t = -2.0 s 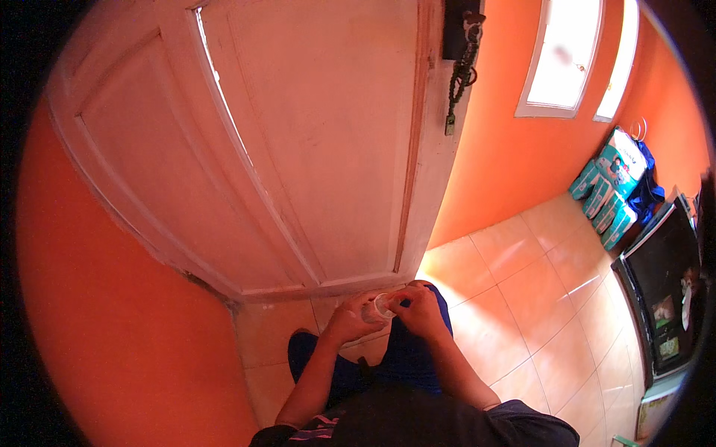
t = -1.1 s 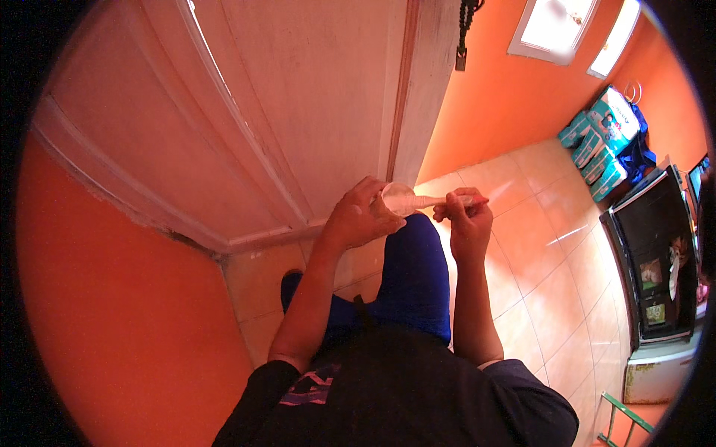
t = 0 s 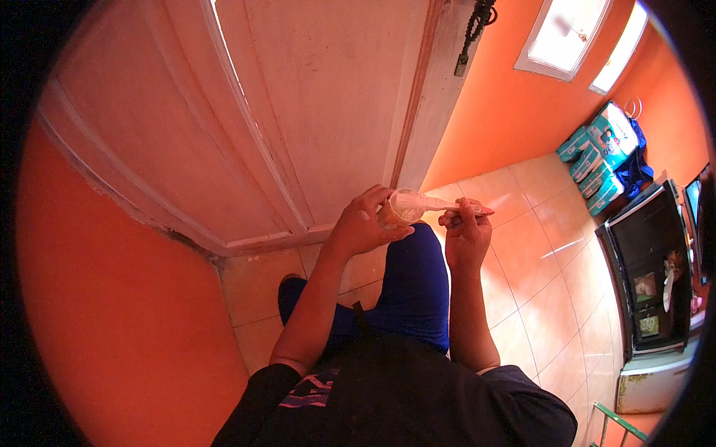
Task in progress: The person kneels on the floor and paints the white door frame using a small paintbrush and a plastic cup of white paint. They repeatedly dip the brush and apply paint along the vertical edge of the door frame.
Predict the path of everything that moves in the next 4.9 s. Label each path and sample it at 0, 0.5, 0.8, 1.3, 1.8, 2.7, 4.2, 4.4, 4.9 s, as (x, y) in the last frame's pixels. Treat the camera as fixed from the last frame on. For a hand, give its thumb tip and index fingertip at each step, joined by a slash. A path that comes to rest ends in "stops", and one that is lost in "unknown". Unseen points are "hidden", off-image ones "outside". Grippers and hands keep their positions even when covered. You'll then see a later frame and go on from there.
clear plastic cup of paint: (402, 209) (402, 205) (404, 204) (402, 208) (427, 163) (474, 72) outside hidden hidden
small paintbrush with red-tipped handle: (445, 206) (445, 204) (447, 205) (450, 207) (489, 181) (516, 166) (459, 16) outside outside
keychain with green braided strap and heart charm: (475, 27) (475, 27) (475, 27) (475, 27) (475, 27) (493, 8) outside outside outside
left hand: (413, 234)/(396, 196) (417, 227)/(403, 195) (418, 226)/(406, 195) (416, 229)/(402, 196) (440, 180)/(428, 144) (475, 55)/(477, 42) unknown
right hand: (466, 200)/(459, 201) (471, 202)/(462, 200) (477, 206)/(467, 202) (477, 207)/(469, 204) (512, 193)/(506, 191) (533, 182)/(528, 176) (454, 28)/(464, 19) (454, 5)/outside (441, 6)/outside

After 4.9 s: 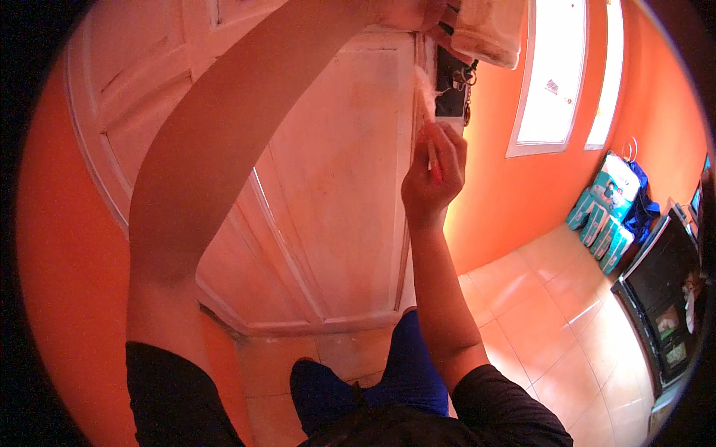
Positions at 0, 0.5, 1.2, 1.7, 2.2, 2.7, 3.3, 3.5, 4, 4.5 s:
clear plastic cup of paint: (490, 29) (495, 1) (495, 12) (494, 14) (488, 17) (490, 21) (477, 24) (471, 27) (473, 28) (485, 29)
small paintbrush with red-tipped handle: (430, 121) (426, 86) (437, 82) (438, 85) (436, 90) (439, 96) (432, 138) (436, 134) (433, 154) (440, 87)
right hand: (422, 133)/(429, 124) (422, 97)/(427, 84) (433, 92)/(435, 81) (433, 94)/(436, 82) (433, 101)/(436, 90) (433, 104)/(437, 93) (430, 147)/(433, 138) (432, 146)/(436, 136) (430, 162)/(433, 154) (435, 95)/(438, 84)

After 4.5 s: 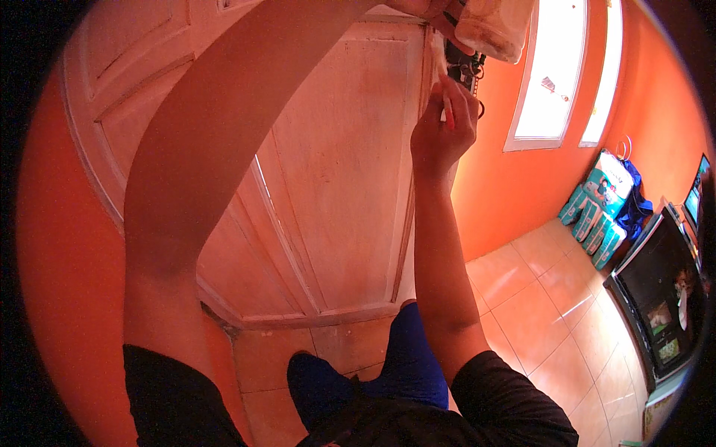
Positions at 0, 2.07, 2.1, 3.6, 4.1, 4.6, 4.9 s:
clear plastic cup of paint: (496, 27) (464, 91) (463, 92) (430, 219) (345, 323) (349, 332) (367, 318)
small paintbrush with red-tipped handle: (444, 80) (437, 188) (435, 195) (457, 271) (469, 286) (431, 257) (416, 294)
keychain with green braided strap and heart charm: (477, 74) (466, 115) (466, 116) hidden (473, 126) stops
left hand: outside (512, 38)/(505, 18) (507, 36)/(504, 19) (451, 236)/(435, 181) (356, 339)/(342, 306) (358, 346)/(345, 319) (373, 336)/(360, 301)
right hand: (439, 88)/(443, 77) (439, 197)/(437, 188) (437, 207)/(435, 197) (474, 278)/(466, 269) (486, 286)/(479, 283) (448, 258)/(443, 254) (426, 295)/(427, 286)

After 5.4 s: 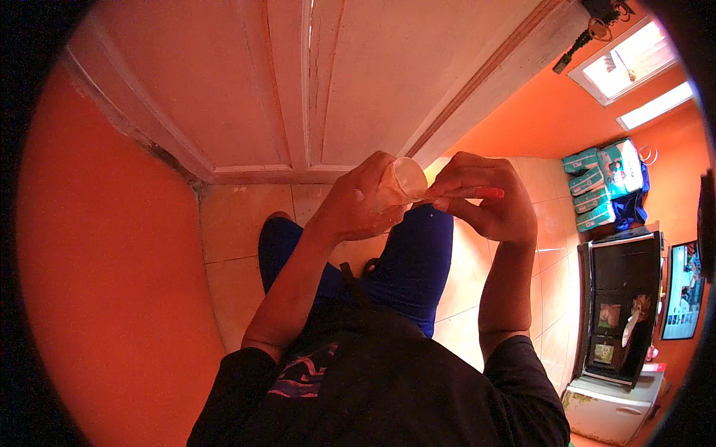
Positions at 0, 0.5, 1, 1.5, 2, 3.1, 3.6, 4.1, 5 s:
clear plastic cup of paint: (401, 186) (406, 192) (418, 190) (426, 184) (454, 186) (417, 174) (294, 215) stops
small paintbrush with red-tipped handle: (450, 193) (460, 202) (477, 191) (478, 191) (490, 199) (493, 188) (536, 75) (524, 72) (542, 98)
left hand: (398, 209)/(393, 165) (403, 216)/(400, 165) (417, 211)/(413, 168) (424, 204)/(423, 167) (460, 203)/(457, 172) (424, 186)/(418, 163) (305, 221)/(295, 205) (310, 227)/(299, 212) (307, 223)/(294, 207)
right hand: (438, 205)/(435, 194) (456, 210)/(456, 202) (480, 194)/(481, 191) (483, 190)/(483, 184) (504, 208)/(499, 198) (502, 201)/(501, 191) (529, 85)/(536, 75) (529, 80)/(530, 75) (541, 105)/(543, 98)

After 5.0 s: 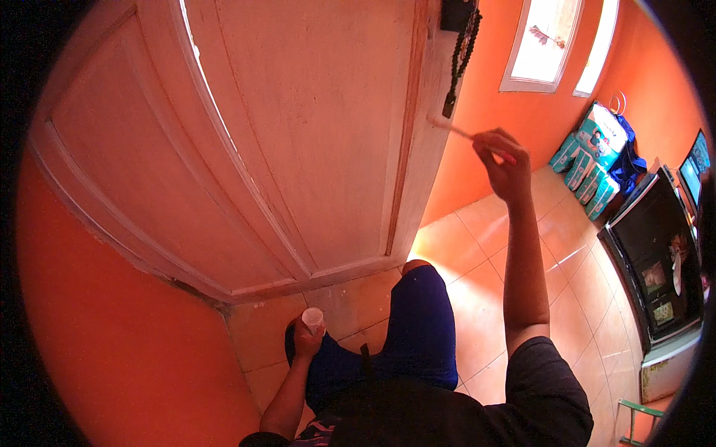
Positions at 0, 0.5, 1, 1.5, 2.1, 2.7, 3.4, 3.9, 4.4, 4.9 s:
clear plastic cup of paint: (312, 321) (383, 196) (444, 125) (408, 64) (385, 26) (380, 12) outside outside outside outside
small paintbrush with red-tipped handle: (472, 137) (509, 146) (505, 151) (471, 117) (450, 93) (462, 104) (467, 87) (438, 78) (437, 88) (435, 56)
keychain with green braided strap and heart charm: (463, 54) (463, 54) (467, 51) (454, 32) (465, 5) outside (473, 0) outside outside outside
left hand: (322, 324)/(307, 312) (396, 204)/(386, 160) (459, 112)/(447, 103) (368, 2)/(439, 26) outside outside outside outside outside outside
right hand: (475, 144)/(473, 137) (518, 159)/(518, 148) (517, 160)/(515, 152) (469, 126)/(474, 112) (459, 99)/(454, 95) (470, 111)/(471, 113) (463, 98)/(460, 89) (449, 102)/(437, 85) (437, 113)/(433, 89) (433, 72)/(434, 58)

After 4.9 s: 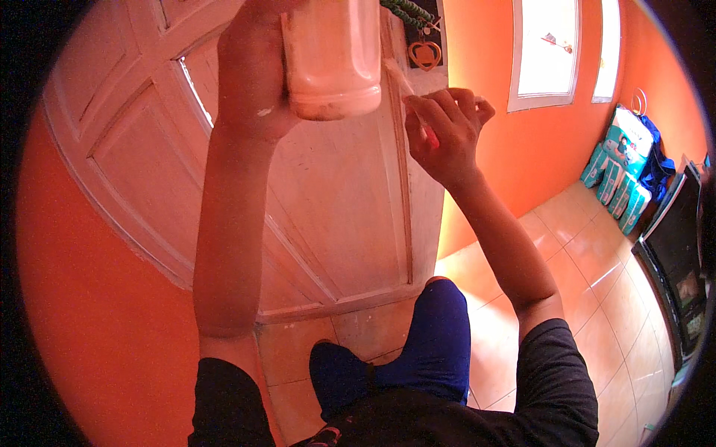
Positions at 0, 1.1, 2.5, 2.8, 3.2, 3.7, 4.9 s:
clear plastic cup of paint: (332, 54) (317, 89) (340, 128) (346, 123) (344, 114) (329, 111) (326, 82)
small paintbrush with red-tipped handle: (411, 101) (449, 176) (429, 223) (422, 201) (433, 142) (449, 164) (461, 158)
keychain with green braided strap and heart charm: (412, 17) (414, 60) hidden hidden hidden (405, 76) (399, 35)
left hand: outside (270, 15)/(328, 12) (287, 49)/(328, 41) (294, 28)/(347, 19) (299, 30)/(346, 15) (280, 39)/(329, 25) (290, 43)/(299, 22)
right hand: (413, 116)/(408, 104) (456, 189)/(449, 183) (430, 228)/(428, 226) (423, 206)/(422, 205) (429, 150)/(428, 146) (448, 167)/(447, 165) (459, 163)/(461, 159)

